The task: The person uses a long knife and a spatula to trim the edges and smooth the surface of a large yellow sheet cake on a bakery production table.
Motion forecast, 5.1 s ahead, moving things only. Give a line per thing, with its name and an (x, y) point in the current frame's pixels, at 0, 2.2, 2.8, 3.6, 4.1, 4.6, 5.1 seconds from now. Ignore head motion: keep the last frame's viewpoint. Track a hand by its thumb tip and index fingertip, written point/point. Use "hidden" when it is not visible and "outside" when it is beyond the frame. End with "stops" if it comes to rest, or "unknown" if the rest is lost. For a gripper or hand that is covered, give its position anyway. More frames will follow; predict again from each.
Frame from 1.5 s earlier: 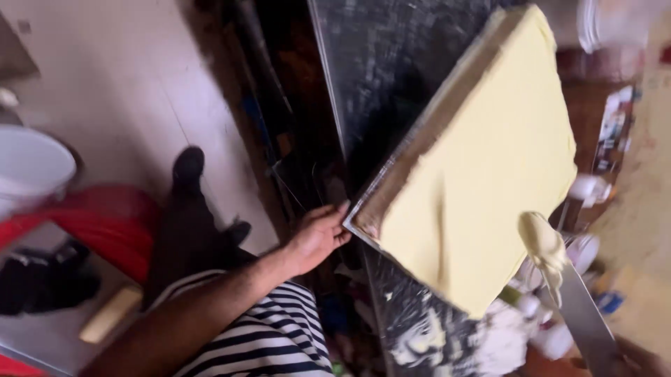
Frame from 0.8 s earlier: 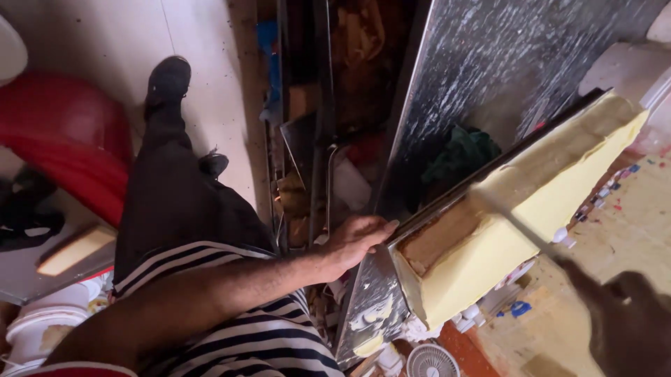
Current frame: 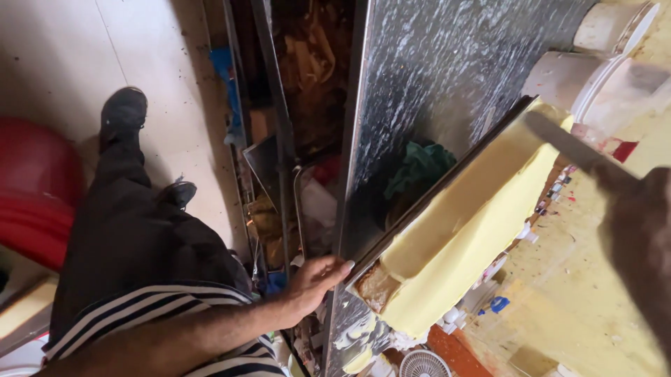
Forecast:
large yellow sheet cake on board: (472, 215) (550, 233) (471, 111) (515, 147) (519, 162) (524, 189) (522, 199)
blue-handled spatula: (582, 155) outside outside outside outside (397, 341) (402, 355)
left hand: (349, 267)/(351, 276) (385, 246)/(392, 250) (318, 131)/(329, 136) (360, 192)/(372, 198) (368, 203)/(381, 206) (378, 208)/(389, 214) (373, 204)/(387, 205)
right hand: (600, 196)/(615, 205) outside outside outside outside (386, 366)/(386, 353) (382, 365)/(388, 357)

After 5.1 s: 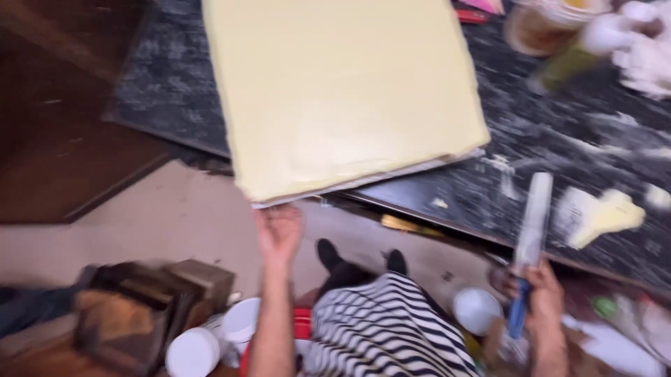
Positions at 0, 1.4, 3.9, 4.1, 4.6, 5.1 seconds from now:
large yellow sheet cake on board: (346, 79) (298, 119) (355, 93) (345, 108) (314, 80) (313, 83)
blue-handled spatula: (530, 241) hidden (428, 234) (513, 248) (664, 273) (575, 236)
left hand: (253, 206)/(263, 197) (282, 201)/(284, 197) (269, 139)/(273, 141) (223, 165)/(232, 156) (236, 187)/(247, 180) (243, 194)/(255, 190)

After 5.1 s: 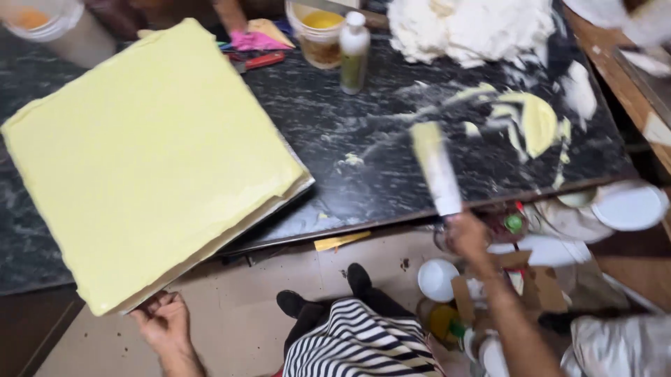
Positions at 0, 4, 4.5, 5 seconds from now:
large yellow sheet cake on board: (155, 165) (94, 160) stops
teal cloth: hidden hidden (61, 207) outside
left hand: (127, 303)/(139, 293) (158, 160)/(141, 151) (72, 191)/(40, 176) outside

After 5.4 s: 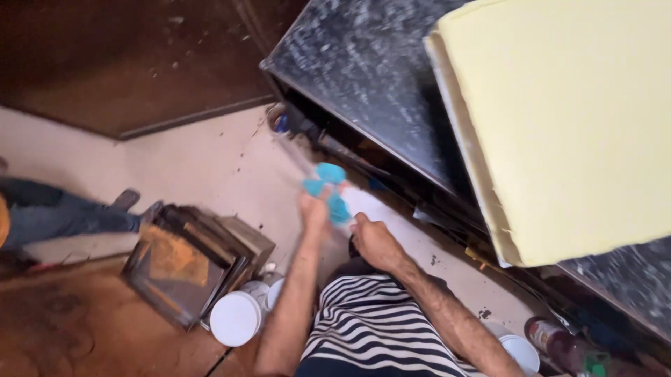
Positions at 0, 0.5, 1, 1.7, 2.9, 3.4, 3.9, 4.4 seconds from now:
large yellow sheet cake on board: (566, 126) (566, 126) (566, 126) (602, 153) (590, 163) (580, 162) (572, 156) (588, 149)
long knife: (315, 180) (348, 143) (329, 196) outside outside (617, 240) (487, 244) outside
teal cloth: (328, 191) (313, 158) (293, 131) (363, 92) stops
left hand: (330, 185)/(330, 176) (302, 141)/(307, 144) (266, 106)/(282, 116) (393, 227)/(440, 232) (421, 243)/(461, 254) (429, 244)/(469, 254) (430, 244)/(469, 253) (363, 221)/(403, 208)
right hand: (355, 234)/(359, 226) (377, 212)/(377, 218) (374, 275)/(377, 274) outside outside (634, 345)/(641, 315) (543, 345)/(540, 309) outside

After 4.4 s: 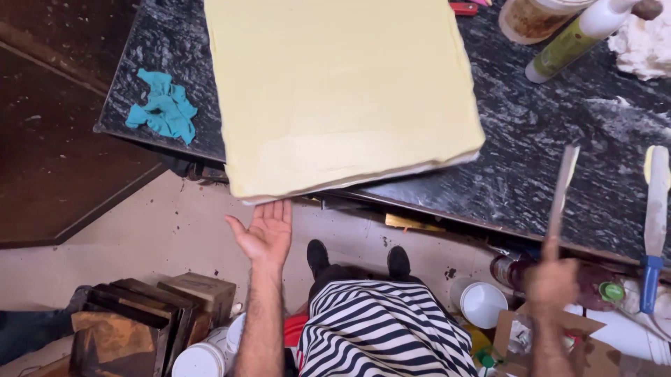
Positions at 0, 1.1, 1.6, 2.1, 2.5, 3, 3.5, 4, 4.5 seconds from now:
large yellow sheet cake on board: (344, 79) (333, 92) (326, 102) (324, 95) (315, 85) (316, 86) (319, 88) (324, 101) (319, 94)
long knife: (561, 197) (477, 94) (389, 155) (436, 142) (494, 188) (505, 73) (472, 81) (365, 154) (347, 146)
left hand: (226, 218)/(270, 192) (286, 229)/(333, 212) (290, 225)/(336, 209) (256, 228)/(306, 212) (221, 221)/(266, 197) (275, 224)/(322, 204) (269, 225)/(318, 207) (276, 226)/(324, 206) (262, 227)/(311, 206)
right hand: (536, 264)/(554, 236) (511, 170)/(507, 144) (448, 227)/(436, 201) (481, 243)/(479, 215) (504, 253)/(505, 226) (529, 161)/(533, 133) (510, 160)/(504, 134) (431, 222)/(416, 195) (422, 236)/(410, 206)

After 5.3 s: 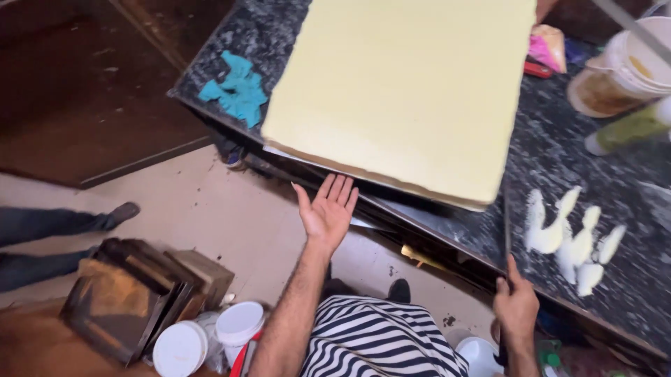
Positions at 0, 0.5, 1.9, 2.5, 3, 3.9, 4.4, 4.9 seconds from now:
large yellow sheet cake on board: (404, 84) (407, 91) (413, 99) (381, 87) (410, 94) (405, 88) (415, 101) (404, 96)
long knife: (507, 215) (581, 144) (388, 175) (610, 266) (525, 256) (551, 255) (628, 294) (540, 231)
left hand: (292, 185)/(335, 173) (334, 201)/(378, 200) (325, 200)/(367, 200) (303, 197)/(343, 197) (304, 198)/(336, 197) (333, 208)/(367, 209) (364, 200)/(404, 209) (373, 201)/(424, 205)
right hand: (502, 281)/(513, 256) (570, 228)/(586, 203) (435, 251)/(427, 223) (585, 328)/(602, 310) (523, 315)/(539, 302) (544, 319)/(550, 300) (593, 330)/(615, 319) (520, 297)/(533, 277)

